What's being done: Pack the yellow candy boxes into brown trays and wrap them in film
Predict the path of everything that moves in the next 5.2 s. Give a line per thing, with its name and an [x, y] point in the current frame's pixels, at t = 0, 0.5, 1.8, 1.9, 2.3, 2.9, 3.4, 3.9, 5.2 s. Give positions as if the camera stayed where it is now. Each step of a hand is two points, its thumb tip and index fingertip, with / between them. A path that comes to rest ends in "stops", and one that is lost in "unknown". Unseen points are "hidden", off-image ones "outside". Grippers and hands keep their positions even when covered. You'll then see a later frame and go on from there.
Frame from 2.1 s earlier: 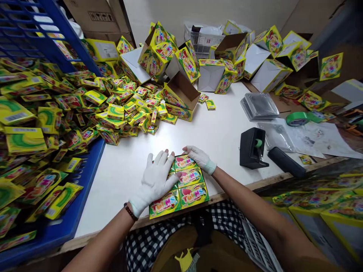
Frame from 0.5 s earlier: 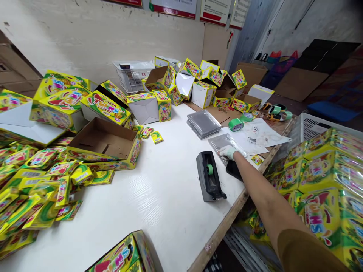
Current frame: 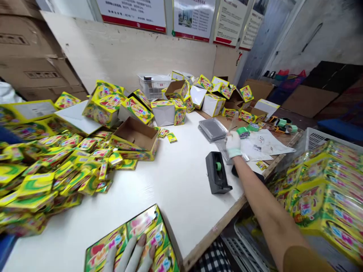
tray filled with yellow candy boxes: [133, 256] outside outside outside outside [133, 271] [134, 268] [135, 270] [136, 267]
clear plastic lid: [231, 130] outside outside outside outside [131, 268] [134, 265] outside [131, 271]
right hand: [219, 135]/[219, 134] [130, 255]/[146, 234] [153, 217]/[150, 215] [152, 224]/[150, 213] [158, 227]/[157, 204] [173, 251]/[169, 225] [236, 190]/[232, 185] [227, 180]/[225, 181] [205, 225]/[210, 226]

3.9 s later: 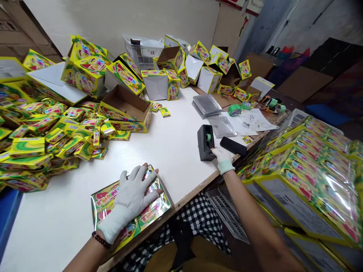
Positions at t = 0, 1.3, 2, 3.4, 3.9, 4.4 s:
tray filled with yellow candy boxes: [132, 208] [133, 206] [132, 208] [133, 209] [132, 209] [126, 214]
clear plastic lid: [132, 206] [132, 205] [131, 207] [132, 208] [131, 208] [126, 213]
left hand: [160, 189]/[158, 171] [162, 194]/[157, 173] [154, 186]/[156, 174] [143, 188]/[149, 187] [149, 189]/[150, 184] [134, 182]/[147, 186]
right hand: [212, 148]/[210, 150] [189, 177]/[194, 179] [163, 178]/[165, 177] [157, 187]/[162, 186] [155, 173]/[158, 173] [146, 188]/[151, 189]

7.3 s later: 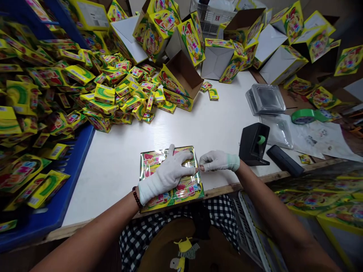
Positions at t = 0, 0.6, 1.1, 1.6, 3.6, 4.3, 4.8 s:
tray filled with yellow candy boxes: [171, 178] [172, 177] [172, 176] [172, 177] [179, 159] stops
clear plastic lid: [171, 177] [173, 176] [172, 175] [172, 175] [179, 155] stops
left hand: [184, 171]/[197, 171] [186, 168]/[196, 171] [186, 167]/[196, 169] [186, 171]/[193, 172] [168, 183]/[171, 186] [177, 190]/[179, 183] [169, 166]/[169, 161]
right hand: [201, 171]/[204, 171] [200, 169]/[202, 171] [199, 167]/[195, 163] [187, 201]/[195, 170] [243, 180]/[241, 182] [181, 191]/[181, 191] [197, 163]/[201, 166]

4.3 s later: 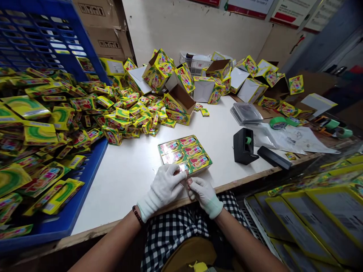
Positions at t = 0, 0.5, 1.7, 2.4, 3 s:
tray filled with yellow candy boxes: [185, 157] [184, 156] [198, 150] stops
clear plastic lid: [185, 154] [184, 153] [198, 147] stops
left hand: [185, 181]/[186, 176] [177, 160]/[177, 156] [191, 174]/[195, 174] [191, 172]/[195, 174] [198, 174]/[200, 171]
right hand: [189, 180]/[188, 185] [200, 158]/[203, 163] unknown

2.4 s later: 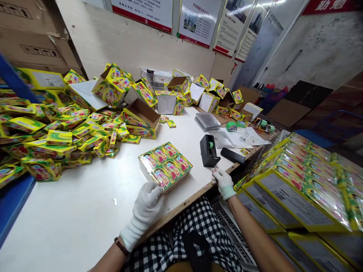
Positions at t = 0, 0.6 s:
left hand: [160, 193]/[164, 194] [168, 193]/[170, 189]
right hand: [212, 170]/[213, 173] [174, 188]/[176, 193]

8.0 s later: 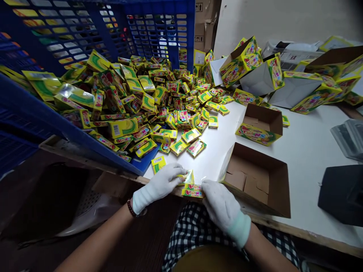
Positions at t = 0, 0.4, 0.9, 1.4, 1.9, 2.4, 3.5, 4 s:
small yellow candy box: [193, 189] [206, 187] [247, 172] [239, 169] [231, 177] stops
small yellow candy box: [192, 194] [203, 193] [244, 181] [238, 188] stops
small yellow candy box: [187, 178] [187, 179] [180, 169] [180, 169] [186, 169] [238, 156] [230, 164] [237, 162]
small yellow candy box: [158, 164] [158, 164] [158, 164] [158, 164] [158, 164] [158, 164] [164, 160] [266, 194]
left hand: [185, 181]/[188, 179] [188, 186]/[187, 176] [212, 169]/[213, 160] [225, 184]/[225, 171] [189, 174]/[188, 158] [227, 162]/[227, 155] [169, 168]/[167, 158] [218, 161]/[213, 151]
right hand: [208, 195]/[200, 190] [214, 193]/[213, 183] [252, 174]/[250, 170] [243, 168]/[241, 167] [236, 171]/[232, 167] [243, 161]/[235, 152] [235, 167]/[229, 164] [273, 194]/[270, 192]

